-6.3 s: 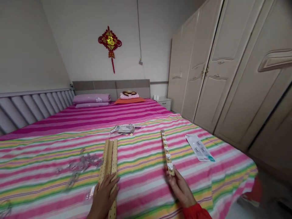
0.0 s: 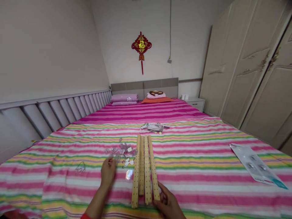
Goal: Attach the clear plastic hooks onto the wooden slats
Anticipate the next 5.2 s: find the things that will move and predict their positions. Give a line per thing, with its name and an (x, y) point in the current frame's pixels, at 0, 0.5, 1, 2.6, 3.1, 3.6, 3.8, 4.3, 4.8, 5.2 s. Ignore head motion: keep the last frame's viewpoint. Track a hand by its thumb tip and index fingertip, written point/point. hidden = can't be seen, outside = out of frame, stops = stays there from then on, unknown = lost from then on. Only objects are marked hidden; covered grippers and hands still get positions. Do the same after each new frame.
left hand: (115, 160)/(114, 158) (143, 184)/(140, 171) (125, 173)/(127, 167) (138, 204)/(136, 191) (119, 190)/(146, 193) (124, 167)/(138, 188) (127, 167)/(138, 188) (131, 160)/(131, 165) (129, 150)/(129, 149) (129, 149)/(128, 150)
right hand: (154, 199)/(155, 180) (152, 200)/(153, 179) (157, 199)/(156, 186) unknown

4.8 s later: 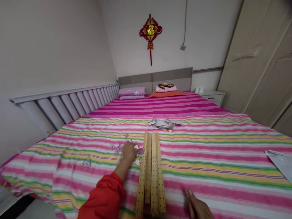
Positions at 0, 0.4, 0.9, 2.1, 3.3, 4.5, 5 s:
perforated wooden slat: (160, 170) (160, 170) (160, 170) (160, 170) (160, 170) (161, 171) (177, 175)
clear plastic hook with white backing: (136, 147) (136, 147) (142, 163) (161, 194) (162, 198) (166, 199) (187, 215)
left hand: (134, 148)/(135, 147) (135, 147)/(133, 148) (141, 164)/(141, 162) (157, 205)/(162, 196) (155, 206)/(162, 195) (164, 207)/(167, 197) outside/(187, 209)
right hand: (188, 188)/(195, 216) (185, 188)/(192, 214) (169, 184)/(171, 200) (165, 195)/(166, 201) (166, 192)/(168, 195) (165, 215)/(163, 213) unknown

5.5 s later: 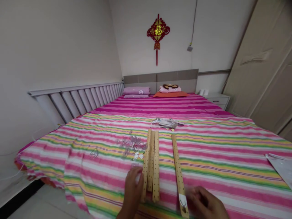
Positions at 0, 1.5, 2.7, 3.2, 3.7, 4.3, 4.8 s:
clear plastic hook with white backing: hidden (148, 152) (181, 181) stops
left hand: (142, 175)/(143, 170) (144, 155)/(145, 153) (178, 177)/(177, 178) (175, 176)/(176, 177) (175, 176)/(174, 175) (152, 160)/(152, 160) (133, 158)/(132, 161)
right hand: (185, 190)/(186, 192) (149, 150)/(150, 154) (183, 176)/(186, 181) (182, 176)/(186, 181) (181, 176)/(185, 181) (185, 172)/(190, 185) (184, 172)/(189, 185)

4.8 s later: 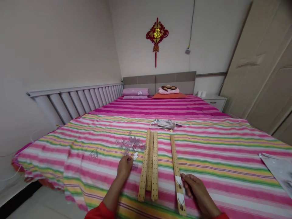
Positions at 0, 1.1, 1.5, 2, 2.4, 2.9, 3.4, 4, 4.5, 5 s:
clear plastic hook with white backing: (135, 156) (141, 154) (159, 162) (162, 169) (164, 171) (177, 164) (177, 167) stops
clear plastic hook with white backing: (136, 155) (140, 151) (157, 158) (159, 162) (160, 165) (153, 163) stops
left hand: (133, 159)/(132, 162) (142, 157)/(139, 160) (159, 167)/(158, 169) (159, 165)/(156, 161) (161, 165)/(161, 166) (150, 164)/(151, 163) (168, 167)/(171, 165) (176, 169)/(182, 169) stops
right hand: (182, 172)/(186, 184) (181, 171)/(186, 182) (161, 162)/(163, 167) (163, 163)/(165, 169) (164, 167)/(167, 171) (179, 161)/(180, 165) (179, 164)/(181, 169) (178, 163)/(181, 169) (177, 163)/(181, 170) (177, 162)/(184, 169)

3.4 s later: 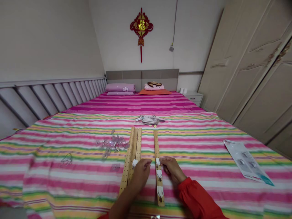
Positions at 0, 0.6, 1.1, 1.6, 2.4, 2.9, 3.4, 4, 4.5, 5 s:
clear plastic hook with white backing: (135, 163) (135, 163) (135, 163) (135, 163) (136, 163) (152, 168) (159, 161) (157, 150) stops
left hand: (149, 163)/(152, 161) (157, 164)/(162, 163) (159, 163)/(161, 165) (158, 165)/(162, 164) (133, 164)/(133, 166) (150, 164)/(150, 164) (158, 157)/(157, 155) (156, 150)/(156, 149) stops
right hand: (160, 158)/(162, 163) (159, 157)/(162, 163) (158, 158)/(162, 164) (158, 157)/(164, 163) (165, 155)/(168, 163) (155, 165)/(154, 168) (161, 159)/(161, 161) (158, 148)/(161, 151) stops

